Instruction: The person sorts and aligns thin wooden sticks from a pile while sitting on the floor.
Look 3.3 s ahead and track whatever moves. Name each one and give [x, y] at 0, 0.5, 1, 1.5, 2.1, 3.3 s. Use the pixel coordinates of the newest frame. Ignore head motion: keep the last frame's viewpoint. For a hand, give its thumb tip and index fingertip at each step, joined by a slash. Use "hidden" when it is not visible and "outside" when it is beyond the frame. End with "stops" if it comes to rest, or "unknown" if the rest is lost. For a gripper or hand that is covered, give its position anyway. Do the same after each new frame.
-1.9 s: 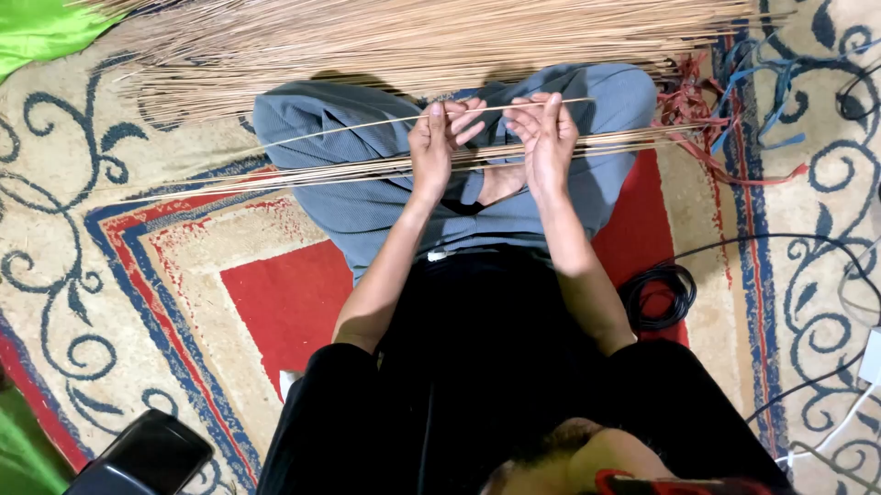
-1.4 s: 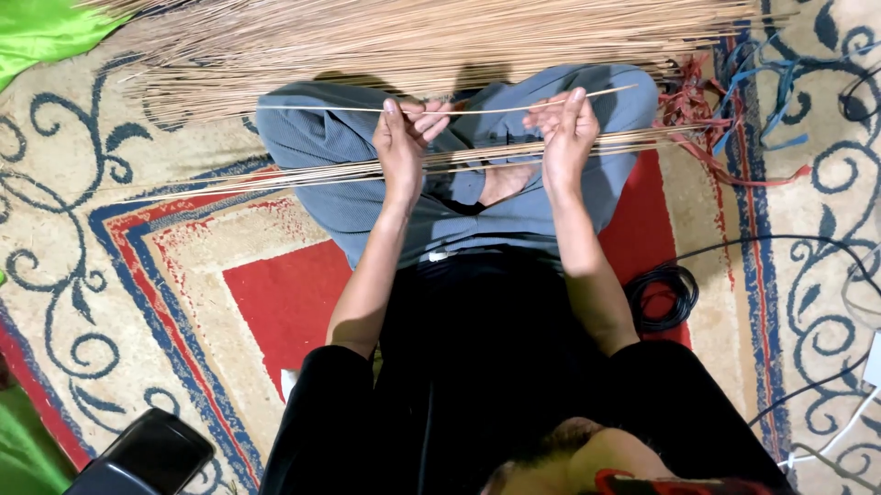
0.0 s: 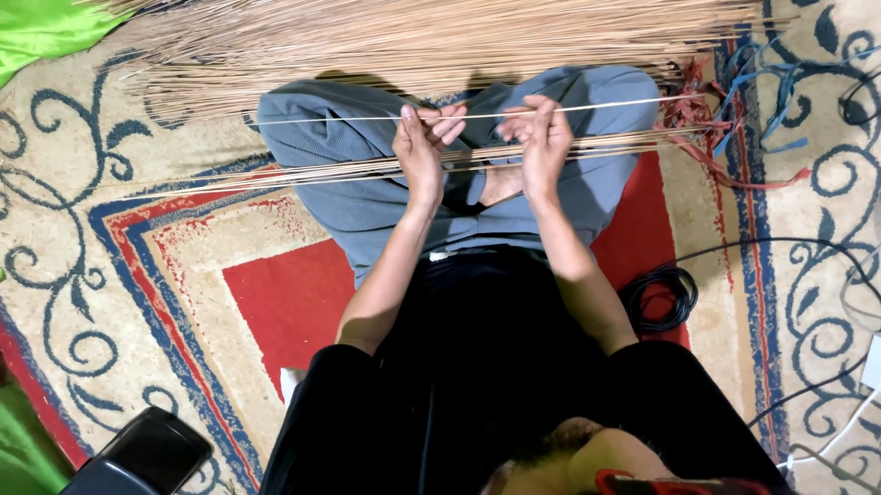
thin wooden stick: [475, 117] [489, 122] [492, 110] [495, 113] [473, 117] [449, 125]
left hand: [404, 111]/[436, 115] [378, 111]/[415, 120] [349, 110]/[387, 111] [293, 109]/[324, 105] [371, 117]/[401, 114] [319, 118]/[344, 114]
right hand: [551, 104]/[527, 101] [545, 102]/[520, 113] [569, 96]/[544, 103] [575, 92]/[577, 97] [588, 103]/[560, 107] [617, 96]/[615, 73]

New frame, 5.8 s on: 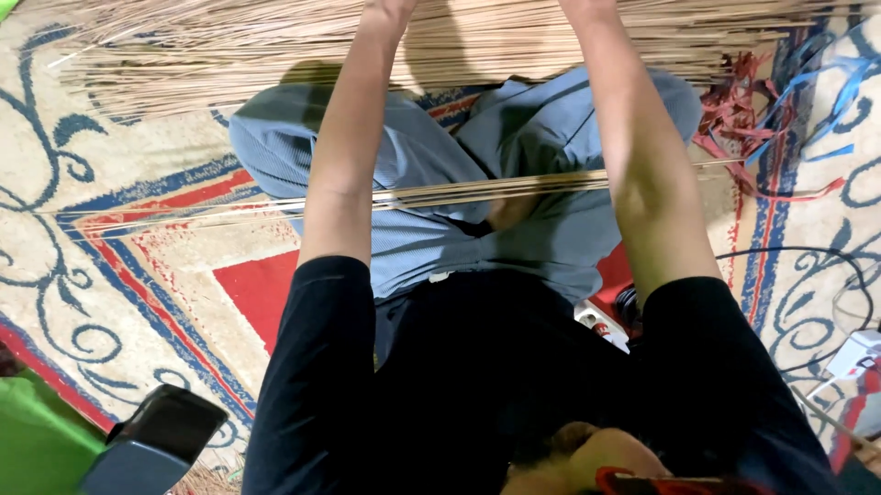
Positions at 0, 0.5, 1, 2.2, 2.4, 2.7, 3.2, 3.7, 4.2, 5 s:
thin wooden stick: hidden hidden hidden [329, 176] [301, 194] [289, 199] [285, 222] [279, 200] [315, 196] [332, 194]

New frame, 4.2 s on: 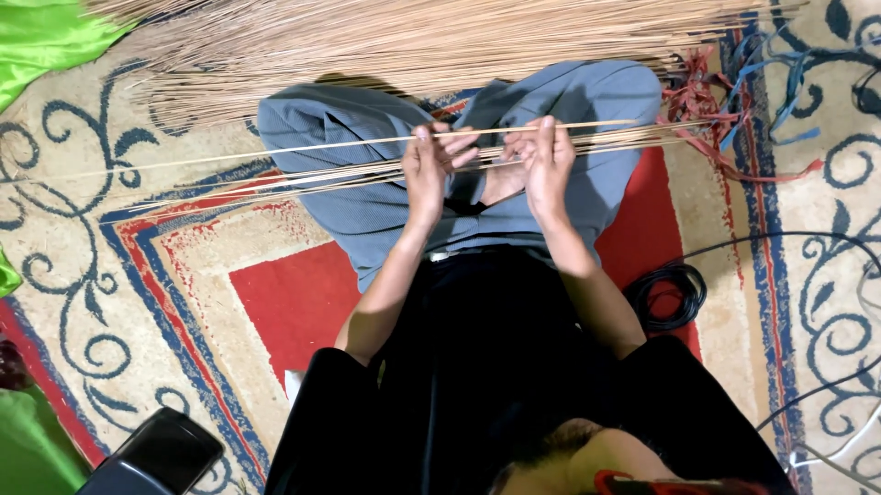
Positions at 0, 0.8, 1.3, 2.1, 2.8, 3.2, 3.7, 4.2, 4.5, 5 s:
thin wooden stick: [333, 146] [348, 147] [404, 139] [453, 139] [476, 141] [475, 136] [512, 130] [537, 129] [533, 126] [544, 134]
left hand: [420, 132]/[447, 130] [396, 137]/[426, 140] [374, 137]/[410, 137] [375, 131]/[407, 136] [355, 134]/[394, 140] [362, 131]/[400, 137] [344, 137]/[384, 139] [348, 134]/[387, 143] [312, 140]/[351, 143] [292, 140]/[333, 150]
right hand: [553, 121]/[530, 124] [585, 119]/[556, 121] [563, 120]/[531, 125] [570, 110]/[539, 119] [551, 116]/[522, 128] [558, 116]/[526, 124] [548, 118]/[523, 125] [553, 113]/[530, 125] [580, 110]/[557, 117] [595, 116]/[573, 126]

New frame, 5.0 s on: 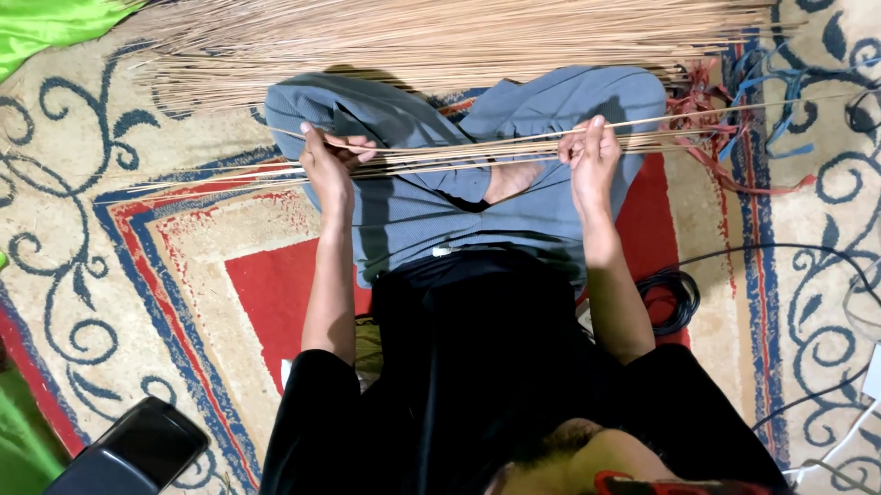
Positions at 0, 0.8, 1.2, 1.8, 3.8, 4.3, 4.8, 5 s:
thin wooden stick: [553, 133] [502, 139] [427, 141] [412, 154] hidden hidden hidden hidden
thin wooden stick: hidden hidden hidden hidden hidden hidden [463, 43] [444, 71]
left hand: [302, 129]/[343, 141] [413, 144]/[410, 139] [360, 147]/[366, 143] [364, 158]/[373, 168] outside outside [427, 38]/[433, 37] [385, 72]/[391, 62]
right hand: [603, 118]/[581, 127] [555, 127]/[535, 133] [597, 128]/[597, 124] [576, 140]/[565, 157] outside outside [533, 54]/[562, 69] [561, 70]/[588, 80]

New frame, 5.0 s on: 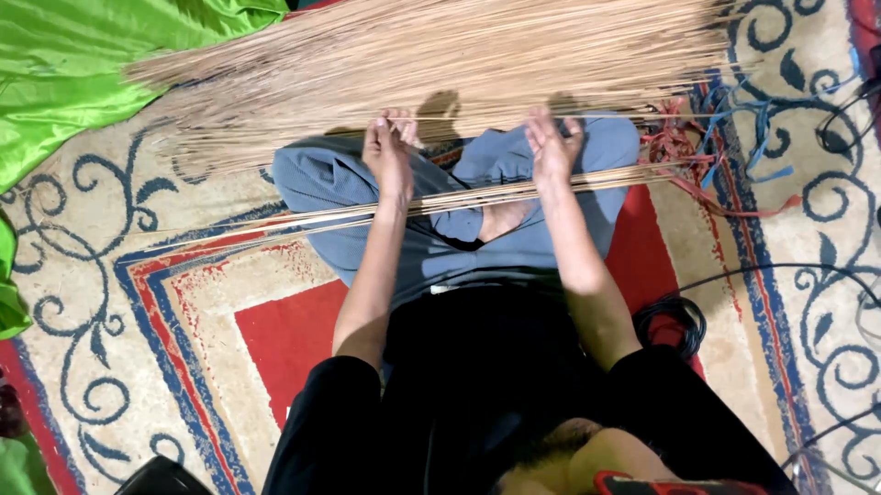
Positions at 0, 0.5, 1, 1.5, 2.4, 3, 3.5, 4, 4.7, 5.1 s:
thin wooden stick: [434, 118] [384, 159] [334, 167] [327, 172] [318, 164] [370, 174] [407, 163] [403, 167] [460, 162] [473, 164]
left hand: [380, 122]/[385, 114] [405, 155]/[411, 146] [399, 156]/[419, 153] [404, 158]/[424, 154] [409, 159]/[433, 164] [404, 162]/[434, 159] [415, 157]/[444, 162] [430, 158]/[456, 161] [376, 160]/[410, 166] [374, 159]/[408, 164]
right hand: [538, 111]/[565, 118] [514, 140]/[518, 138] [537, 138]/[521, 142] [527, 141]/[516, 146] [543, 142]/[516, 154] [545, 145]/[522, 150] [522, 146]/[495, 160] [512, 151]/[490, 158] [539, 141]/[516, 157] [562, 138]/[539, 146]

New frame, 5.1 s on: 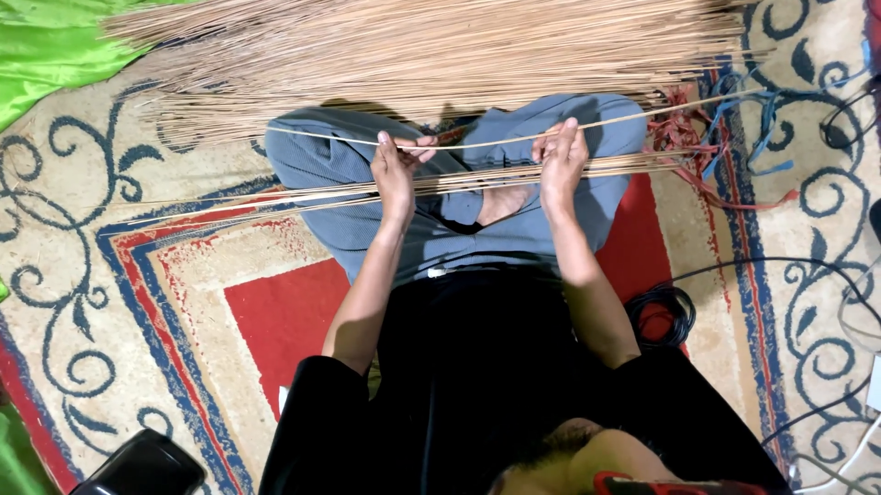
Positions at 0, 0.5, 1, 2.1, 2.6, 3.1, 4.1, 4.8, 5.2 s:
thin wooden stick: [482, 144] [542, 137] [539, 134] [550, 132] [544, 125] [539, 126] [432, 136] [392, 139] [361, 137]
left hand: [379, 135]/[414, 142] [411, 136]/[440, 141] [387, 133]/[424, 136] [395, 133]/[432, 139] [343, 136]/[382, 140] [311, 134]/[348, 133] [410, 130]/[423, 125] [398, 131]/[428, 138] [357, 131]/[389, 131]
right hand: [577, 122]/[551, 129] [529, 131]/[503, 139] [552, 125]/[522, 129] [515, 127]/[488, 132] [541, 117]/[517, 122] [561, 113]/[545, 118] [515, 123]/[509, 116] [550, 122]/[524, 131] [569, 112]/[546, 115]

